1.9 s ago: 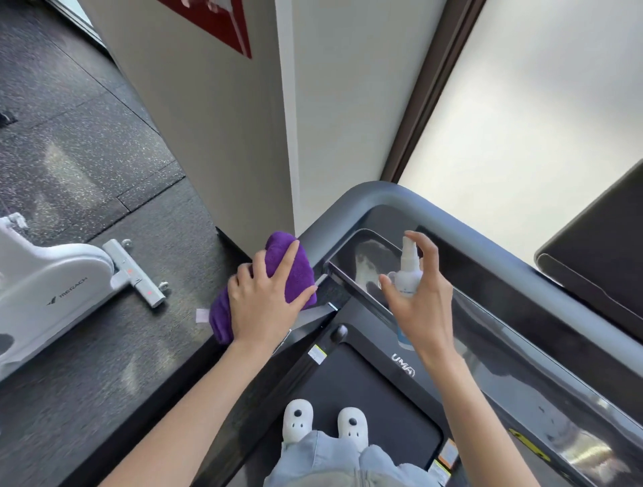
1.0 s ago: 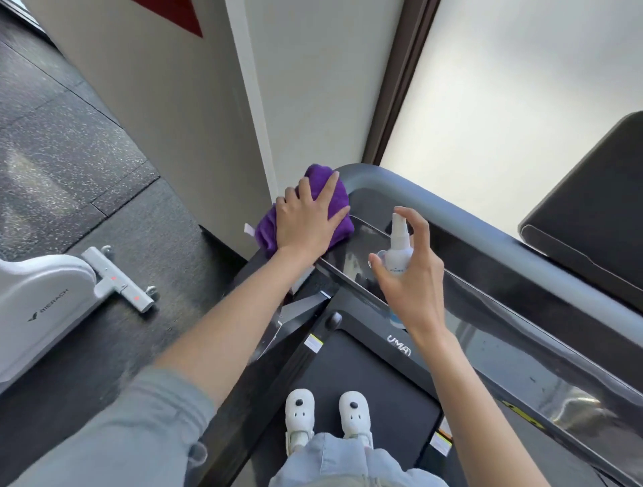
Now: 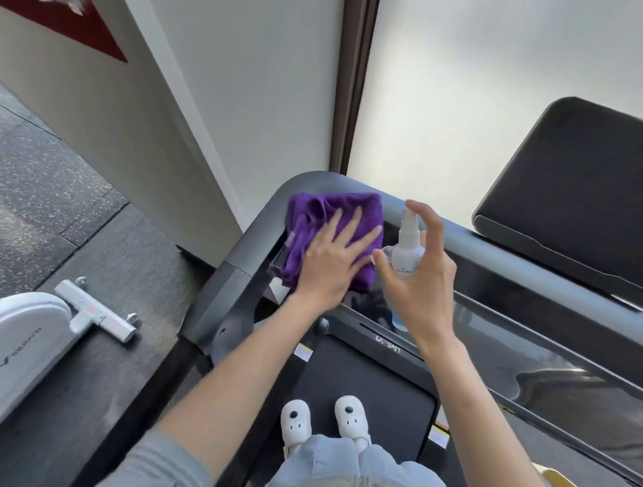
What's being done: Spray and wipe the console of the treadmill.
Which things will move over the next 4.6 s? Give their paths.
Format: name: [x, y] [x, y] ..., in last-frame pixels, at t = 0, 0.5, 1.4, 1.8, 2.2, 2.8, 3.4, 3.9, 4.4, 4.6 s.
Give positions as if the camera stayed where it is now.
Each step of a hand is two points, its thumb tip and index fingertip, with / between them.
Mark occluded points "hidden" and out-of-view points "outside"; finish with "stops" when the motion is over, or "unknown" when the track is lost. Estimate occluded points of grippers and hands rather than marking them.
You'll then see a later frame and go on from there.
purple cloth: [332, 239] [321, 259] [323, 246] [309, 265] [242, 260] [236, 272] [303, 297] [266, 288] [291, 276] [317, 284]
small spray bottle: [407, 266] [426, 275] [430, 283] [399, 282] [341, 235] [345, 242] [470, 370] [427, 348] [482, 381] [528, 425]
clear plastic bottle cap: [384, 255] [399, 263] [403, 272] [378, 271] [326, 229] [311, 231] stops
left hand: [367, 254]/[372, 230] [356, 273]/[353, 237] [359, 245]/[333, 209] [337, 246]/[319, 237] [261, 233]/[243, 221] [256, 246]/[240, 237] [331, 278]/[313, 261] [293, 266]/[274, 247] [322, 261]/[305, 241] [348, 270]/[333, 248]
right hand: [376, 251]/[407, 207] [395, 257]/[431, 214] [398, 267]/[433, 225] [374, 269]/[398, 225] [332, 234]/[332, 182] [319, 229]/[342, 187] [449, 344]/[486, 299] [413, 328]/[428, 289] [468, 358]/[502, 318] [509, 395]/[557, 367]

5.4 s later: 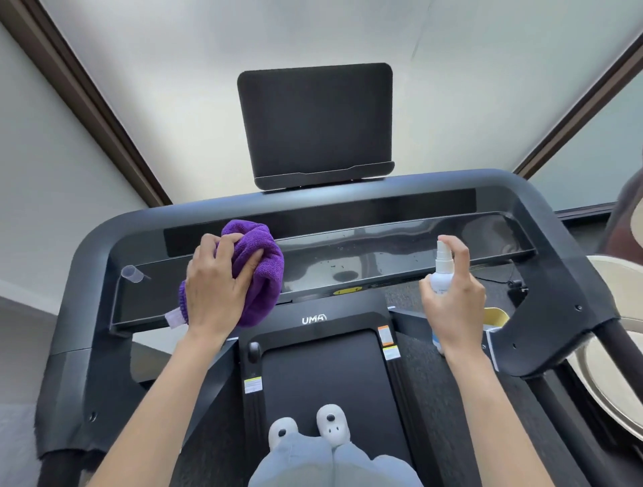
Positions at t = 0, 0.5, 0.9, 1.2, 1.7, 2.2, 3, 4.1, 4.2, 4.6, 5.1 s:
purple cloth: [239, 271] [302, 256] [339, 250] [337, 248] [228, 248] [223, 260] [220, 250] [207, 268] [195, 269] [197, 259] [201, 262]
small spray bottle: [442, 290] [485, 283] [520, 278] [481, 270] [349, 264] [314, 268] [326, 271] [319, 273] [318, 272] [307, 270] [307, 271]
left hand: [257, 249]/[244, 241] [322, 234]/[306, 227] [359, 231]/[343, 224] [361, 227]/[340, 220] [247, 231]/[230, 219] [271, 264]/[244, 225] [212, 239]/[210, 236] [252, 261]/[239, 235] [236, 258]/[224, 232] [228, 250]/[220, 220] [231, 254]/[216, 224]
right hand: [432, 280]/[441, 240] [474, 274]/[490, 236] [507, 267]/[529, 238] [469, 261]/[483, 222] [337, 259]/[332, 217] [303, 263]/[293, 222] [314, 267]/[307, 225] [306, 269]/[297, 228] [306, 268]/[296, 228] [295, 266]/[285, 226] [296, 263]/[289, 220]

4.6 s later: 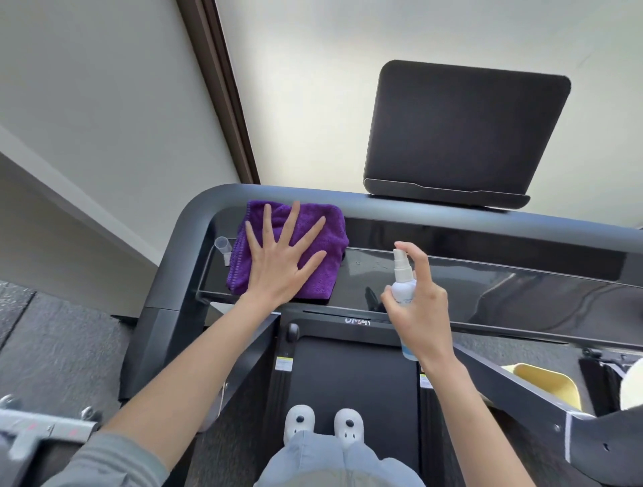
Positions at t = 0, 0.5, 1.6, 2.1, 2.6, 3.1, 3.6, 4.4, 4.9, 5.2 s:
purple cloth: [288, 250] [290, 253] [365, 268] [459, 280] [424, 280] [433, 275] [533, 271] [558, 272] [620, 278] [606, 287]
small spray bottle: [405, 299] [406, 302] [536, 298] [610, 312] [604, 312] [641, 314] outside outside outside outside
left hand: [322, 250]/[319, 215] [321, 254]/[314, 218] [390, 266]/[382, 234] [508, 282]/[483, 248] [462, 275]/[443, 240] [468, 273]/[435, 236] [570, 286]/[577, 246] [597, 289]/[598, 261] outside outside
right hand: [389, 289]/[395, 245] [393, 286]/[403, 240] [512, 286]/[535, 241] [579, 298]/[618, 252] [578, 296]/[610, 254] [611, 295]/outside outside outside outside outside

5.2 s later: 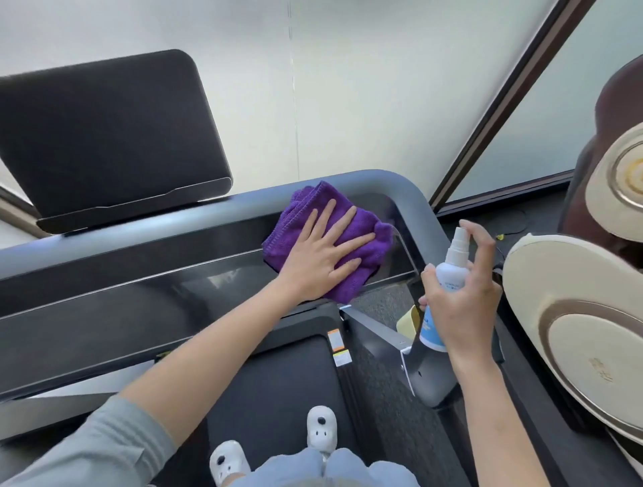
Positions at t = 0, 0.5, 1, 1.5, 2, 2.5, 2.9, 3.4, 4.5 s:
purple cloth: [328, 241] [343, 251] [330, 249] [332, 233] [282, 241] [110, 305] [151, 289] [23, 324] outside
small spray bottle: [448, 286] [448, 293] [436, 289] [413, 292] [365, 280] [265, 297] [205, 318] [114, 342] [56, 375]
left hand: [360, 257]/[371, 231] [372, 274]/[389, 251] [365, 265]/[373, 235] [366, 245]/[364, 212] [326, 244]/[316, 209] [157, 291]/[128, 258] [189, 294]/[179, 255] [67, 310]/[60, 276] outside
right hand: [433, 266]/[457, 227] [432, 271]/[458, 232] [420, 268]/[444, 228] [395, 273]/[414, 233] [350, 266]/[361, 224] [250, 283]/[248, 236] [192, 303]/[187, 254] [112, 324]/[89, 277] [56, 355]/[23, 306]

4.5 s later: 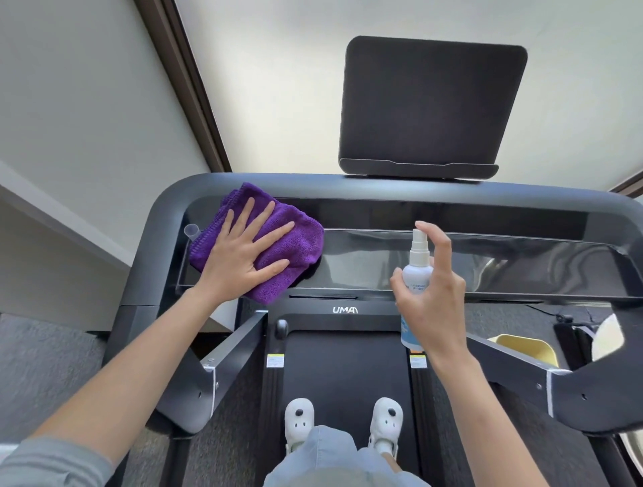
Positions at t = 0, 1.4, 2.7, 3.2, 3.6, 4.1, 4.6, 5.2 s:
purple cloth: [256, 242] [400, 242] [577, 242] [453, 241] [339, 242] [294, 240] [341, 232] [340, 236]
small spray bottle: [416, 286] [546, 270] outside [590, 270] [492, 250] [419, 255] [501, 177] [514, 174]
left hand: [286, 258]/[289, 219] [439, 235]/[424, 203] [619, 258]/[613, 224] [488, 250]/[476, 214] [372, 248]/[360, 212] [331, 243]/[318, 210] [382, 235]/[375, 205] [380, 244]/[374, 208]
right hand: [399, 270]/[417, 224] [524, 256]/[551, 215] outside [566, 253]/[602, 214] [473, 235]/[496, 191] [404, 237]/[424, 195] [484, 156]/[524, 110] [501, 160]/[538, 113]

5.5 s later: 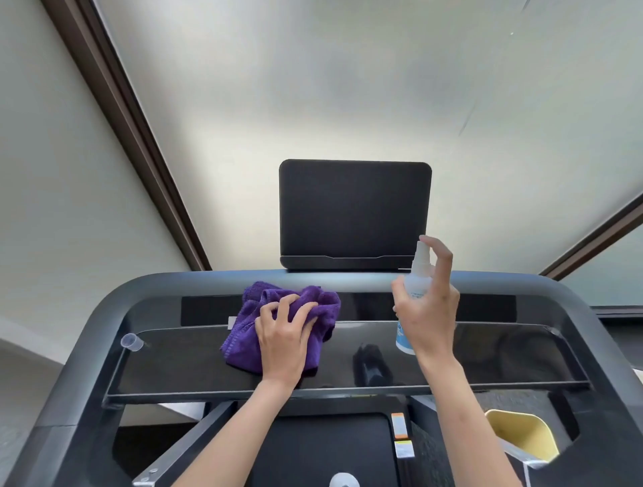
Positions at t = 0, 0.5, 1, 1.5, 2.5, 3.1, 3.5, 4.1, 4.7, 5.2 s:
purple cloth: [281, 326] [311, 205] [319, 198] [338, 222] [391, 199] [352, 213] [308, 185] [303, 204] [321, 243] [283, 253]
small spray bottle: [415, 294] [427, 282] [441, 278] [454, 286] [487, 300] [473, 303] [454, 294] [434, 290] [436, 297] [428, 297]
left hand: [308, 321]/[306, 306] [345, 210]/[334, 183] [344, 190]/[330, 174] [375, 228]/[365, 217] [424, 214]/[413, 206] [384, 219]/[373, 209] [336, 172]/[323, 164] [329, 197]/[320, 184] [358, 238]/[352, 228] [307, 245]/[298, 237]
right hand: [401, 279]/[421, 242] [410, 269]/[428, 232] [422, 265]/[443, 229] [435, 271]/[458, 236] [467, 283]/[495, 251] [453, 288]/[480, 254] [436, 279]/[461, 244] [418, 276]/[439, 239] [417, 281]/[441, 246] [408, 282]/[431, 246]

